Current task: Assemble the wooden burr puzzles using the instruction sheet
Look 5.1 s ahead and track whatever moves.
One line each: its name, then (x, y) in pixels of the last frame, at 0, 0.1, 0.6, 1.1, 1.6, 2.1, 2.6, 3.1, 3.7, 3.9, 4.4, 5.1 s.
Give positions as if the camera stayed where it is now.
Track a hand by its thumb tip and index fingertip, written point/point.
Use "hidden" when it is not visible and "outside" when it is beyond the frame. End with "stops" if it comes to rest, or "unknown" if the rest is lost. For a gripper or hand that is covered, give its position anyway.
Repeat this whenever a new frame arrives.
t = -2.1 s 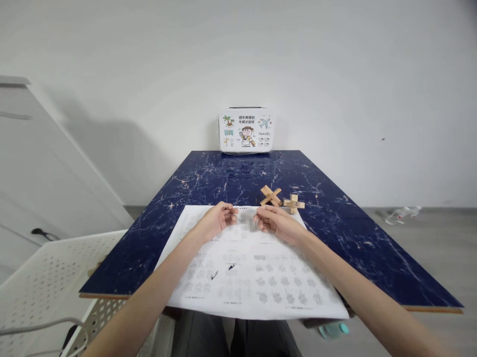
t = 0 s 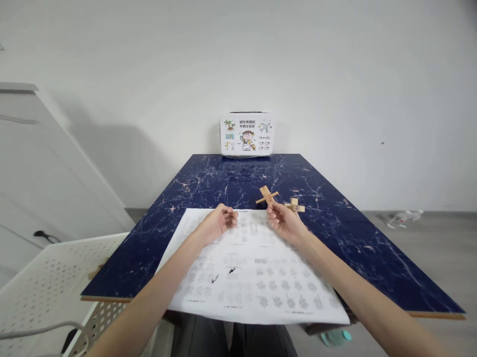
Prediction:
brown wooden cross-shaped burr puzzle: (268, 196) (268, 196) (267, 197) (264, 196) (246, 210) (244, 211) (244, 214) stops
left hand: (232, 210)/(228, 212) (232, 210)/(228, 212) (232, 211)/(229, 213) (232, 211)/(229, 212) (233, 202)/(236, 202) (241, 212)/(241, 207) (240, 213)/(240, 211) (249, 232)/(243, 201) stops
right hand: (271, 201)/(272, 206) (272, 199)/(271, 205) (270, 199)/(267, 201) (263, 197)/(264, 202) (255, 214)/(266, 228) (252, 208)/(255, 218) (251, 211)/(252, 216) (250, 212)/(252, 216) stops

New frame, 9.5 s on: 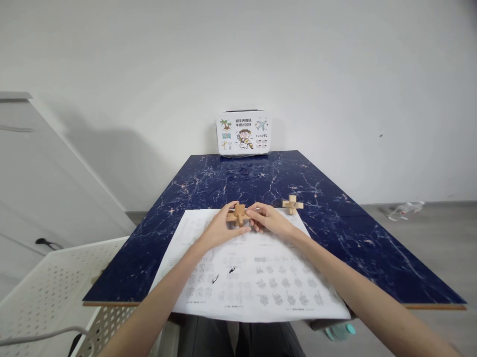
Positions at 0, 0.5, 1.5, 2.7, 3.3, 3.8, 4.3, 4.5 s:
left hand: (248, 229)/(239, 201) (248, 229)/(239, 202) (248, 230)/(239, 202) (249, 230)/(240, 201) (249, 230)/(240, 204) (249, 228)/(240, 203) (248, 232)/(240, 204) (242, 221)/(238, 202)

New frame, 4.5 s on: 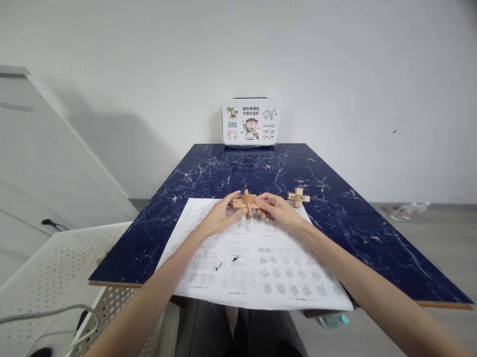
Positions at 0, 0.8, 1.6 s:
left hand: (246, 211)/(242, 192) (252, 218)/(246, 196) (252, 223)/(247, 198)
right hand: (256, 201)/(256, 205) (250, 209)/(248, 209) (254, 210)/(252, 212)

